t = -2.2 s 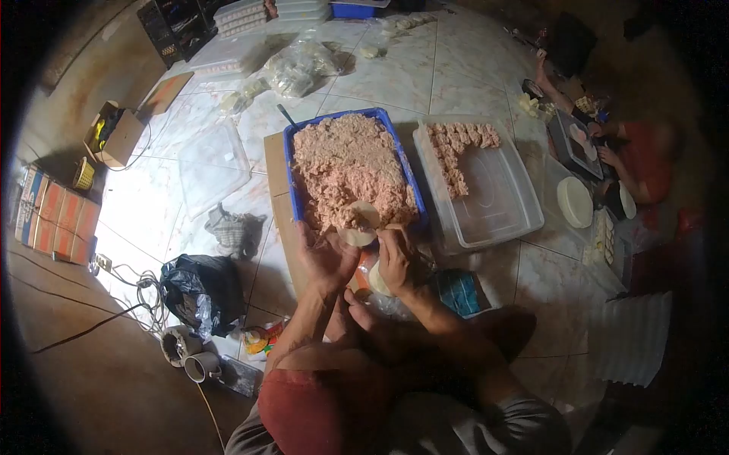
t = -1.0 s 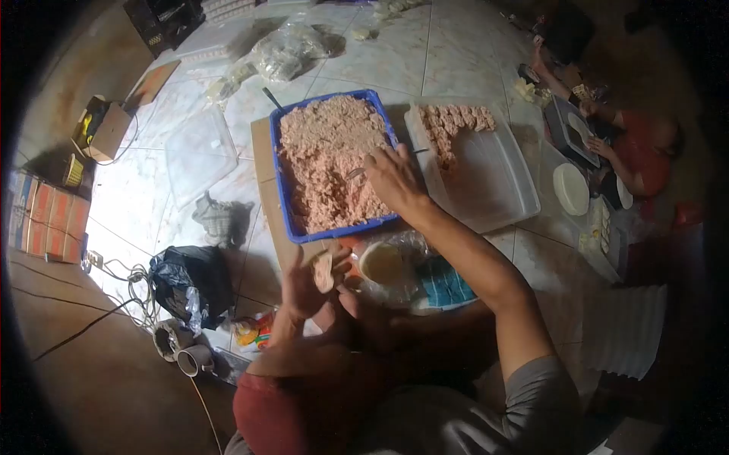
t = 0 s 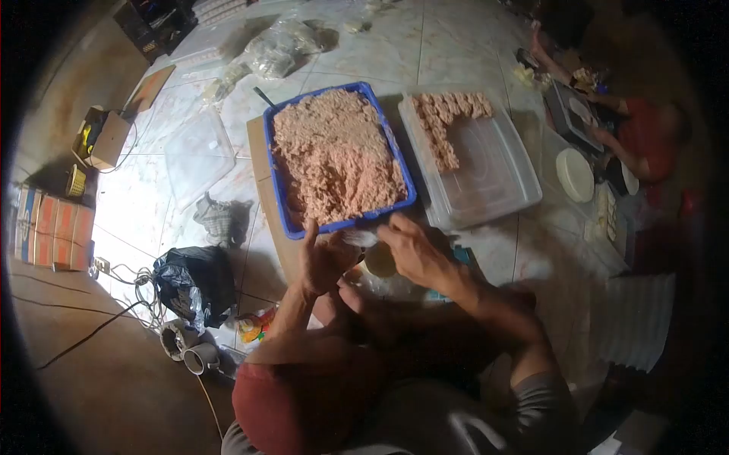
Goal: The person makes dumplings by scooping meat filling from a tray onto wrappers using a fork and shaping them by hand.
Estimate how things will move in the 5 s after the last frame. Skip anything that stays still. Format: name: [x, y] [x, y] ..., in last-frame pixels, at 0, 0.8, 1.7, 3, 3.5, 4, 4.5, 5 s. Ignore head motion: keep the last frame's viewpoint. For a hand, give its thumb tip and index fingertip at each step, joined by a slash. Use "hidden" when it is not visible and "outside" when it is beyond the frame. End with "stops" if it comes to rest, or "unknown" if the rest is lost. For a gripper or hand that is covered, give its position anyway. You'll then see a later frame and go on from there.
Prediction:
metal fork with shiny handle: [374, 238] [387, 258] [368, 256] [374, 222] [370, 254] [372, 257] stops
round dumpling wrapper with filling: [342, 246] [344, 248] [342, 240] [344, 253] [323, 232] [335, 236] [322, 229] [323, 229]
left hand: [310, 219]/[357, 231] [314, 220]/[357, 228] [360, 240]/[357, 238] [358, 256]/[357, 225] [351, 231]/[334, 229] [359, 240]/[343, 221] [357, 238]/[336, 222] [359, 244]/[337, 219]
right hand: [393, 242]/[383, 239] [401, 264]/[393, 258] [363, 269]/[357, 264] [358, 242]/[350, 228] [380, 264]/[374, 266] [381, 261]/[377, 249] [375, 268]/[368, 272] [378, 272]/[377, 277]

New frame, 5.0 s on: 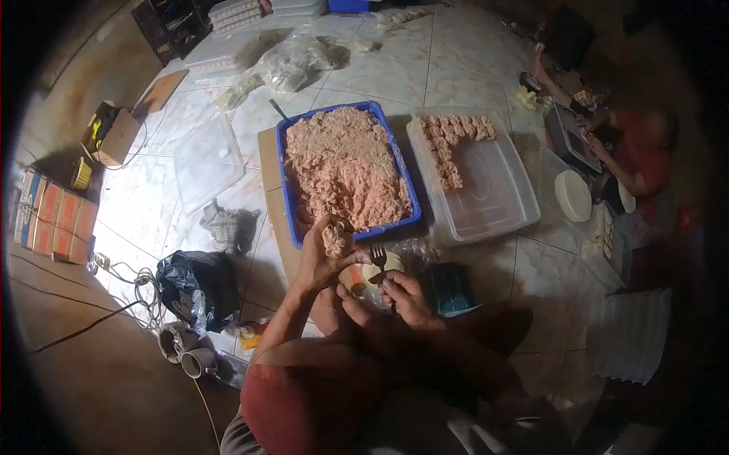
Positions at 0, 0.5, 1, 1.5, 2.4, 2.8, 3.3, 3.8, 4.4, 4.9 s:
metal fork with shiny handle: [382, 270] [375, 278] [405, 244] [389, 263] [394, 248] [385, 250] [380, 231] [310, 223] [410, 177] [408, 173]
round dumpling wrapper with filling: [335, 239] [347, 244] [354, 244] [357, 246] [351, 251] [346, 256] [318, 251] [262, 271] [287, 274] [307, 229]
left hand: [369, 255]/[348, 231] [383, 264]/[361, 237] [371, 257]/[362, 234] [371, 253]/[362, 239] [371, 263]/[364, 247] [369, 266]/[367, 251] [343, 263]/[333, 249] [284, 264]/[275, 271] [310, 274]/[300, 272] [330, 232]/[321, 222]
right hand: [384, 283]/[382, 288] [377, 282]/[372, 276] [412, 253]/[409, 249] [403, 266]/[404, 262] [406, 251]/[404, 251] [403, 253]/[403, 253] [394, 237]/[399, 235] [318, 223]/[318, 226] [429, 173]/[425, 170] [287, 102]/[287, 102]

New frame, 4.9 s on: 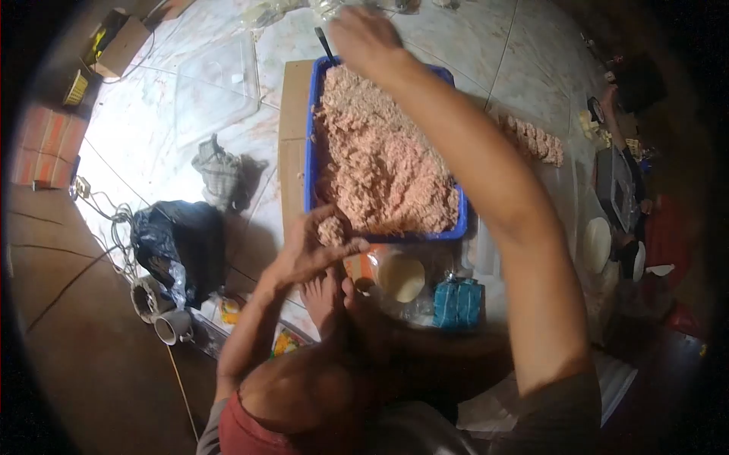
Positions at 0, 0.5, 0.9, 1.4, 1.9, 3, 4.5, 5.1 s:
metal fork with dark handle: [325, 45] [346, 124] [364, 194] [380, 214] [421, 288] hidden hidden [423, 212]
round dumpling wrapper with filling: [333, 231] [336, 242] [382, 288] [375, 273] [370, 262] [374, 298] [367, 299] [363, 276]
left hand: [365, 247]/[354, 223] [369, 257]/[352, 242] [399, 310]/[391, 293] [393, 297]/[385, 268] [395, 273]/[384, 255] [387, 320]/[384, 287] [384, 324]/[381, 302] [389, 296]/[379, 272]
right hand: [344, 38]/[343, 38] [354, 61]/[359, 64] [378, 184]/[369, 182] [398, 221]/[395, 214] [442, 307]/[438, 298] [327, 186]/[333, 188] [412, 237]/[412, 236] [439, 234]/[437, 220]

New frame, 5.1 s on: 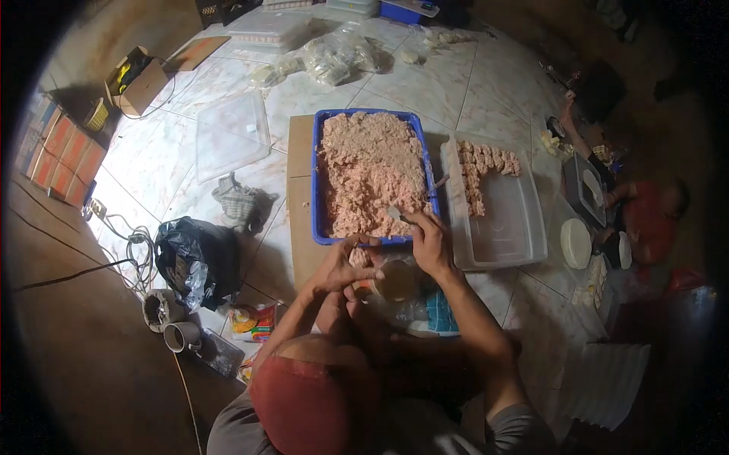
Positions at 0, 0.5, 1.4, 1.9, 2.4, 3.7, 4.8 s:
metal fork with dark handle: [404, 218] [387, 258] [392, 261] [390, 264] [375, 215] [382, 224] [429, 209]
round dumpling wrapper with filling: [360, 258] [358, 244] [358, 245] [353, 252] [356, 233] [491, 181] [484, 177]
left hand: [382, 271]/[372, 256] [372, 259]/[364, 245] [375, 258]/[374, 238] [373, 264]/[368, 249] [356, 232]/[362, 221] [396, 297]/[401, 281] [390, 279]/[396, 269]
right hand: [416, 226]/[413, 215] [404, 266]/[400, 260] [407, 270]/[404, 265] [405, 272]/[403, 266] [396, 240]/[397, 216] [493, 179]/[494, 176] [438, 218]/[437, 213]

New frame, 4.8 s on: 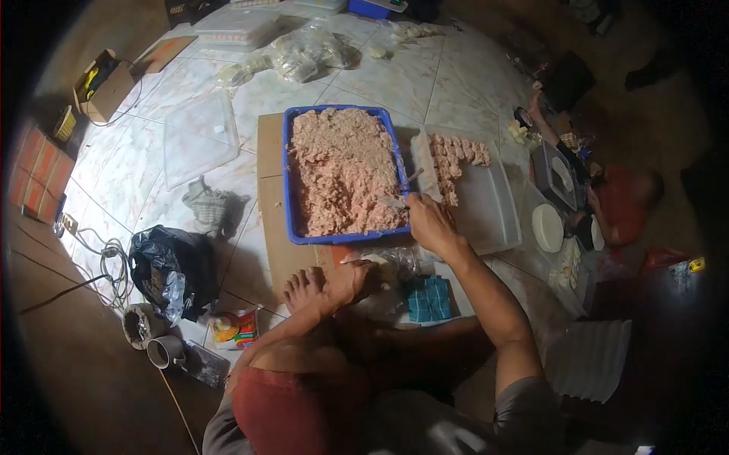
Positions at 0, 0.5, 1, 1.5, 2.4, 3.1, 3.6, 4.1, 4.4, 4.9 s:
metal fork with dark handle: [404, 202] [414, 207] [378, 218] [389, 211] hidden [415, 223] [403, 210] [383, 204] [390, 220] [408, 223]
round dumpling wrapper with filling: hidden [364, 274] [361, 278] [366, 255] [325, 235] [315, 238] [321, 246] [339, 251] [327, 246] [341, 259]
left hand: [369, 274]/[375, 264] [367, 266]/[365, 261] [359, 272]/[359, 269] [340, 233]/[363, 239] [303, 214]/[321, 209] [276, 221]/[313, 219] [283, 225]/[327, 225] [308, 220]/[350, 232] [295, 221]/[337, 226] [318, 225]/[356, 244]
right hand: [414, 211]/[413, 206] [424, 213]/[419, 210] [390, 218]/[385, 213] [397, 216]/[393, 211] [378, 274]/[379, 262] [428, 228]/[428, 228] [416, 214]/[414, 212] [395, 211]/[391, 207] [406, 223]/[403, 218] [417, 226]/[417, 223]

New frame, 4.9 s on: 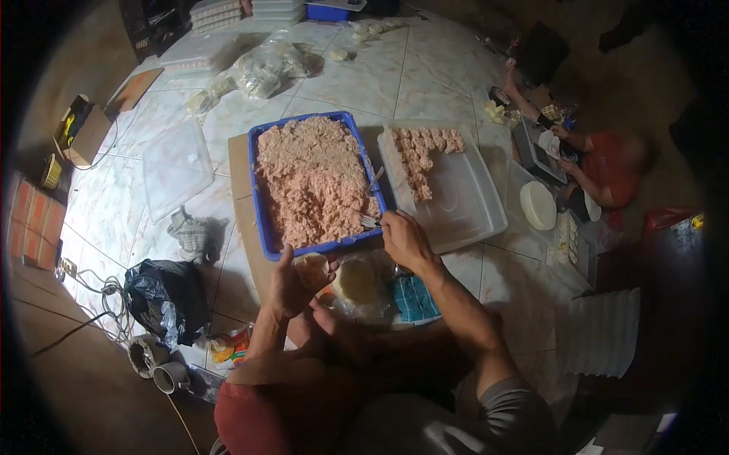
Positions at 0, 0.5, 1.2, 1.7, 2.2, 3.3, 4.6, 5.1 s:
metal fork with dark handle: [379, 224] [348, 258] [320, 231] [317, 274] [331, 273] [357, 268] [353, 283] [354, 280]
round dumpling wrapper with filling: [312, 271] [309, 262] [314, 287] [298, 258] [307, 269] [319, 259] [326, 263] [322, 257]
left hand: [285, 241]/[326, 254] [266, 237]/[317, 239] [290, 265]/[327, 277] [253, 251]/[293, 235] [266, 249]/[308, 246] [343, 269]/[327, 244] [348, 280]/[334, 253] [356, 274]/[333, 250]
right hand: [387, 226]/[387, 223] [364, 261]/[352, 257] [337, 221]/[333, 224] [321, 287]/[324, 273] [343, 275]/[331, 262] [357, 271]/[357, 265] [356, 297]/[348, 298] [360, 282]/[358, 276]

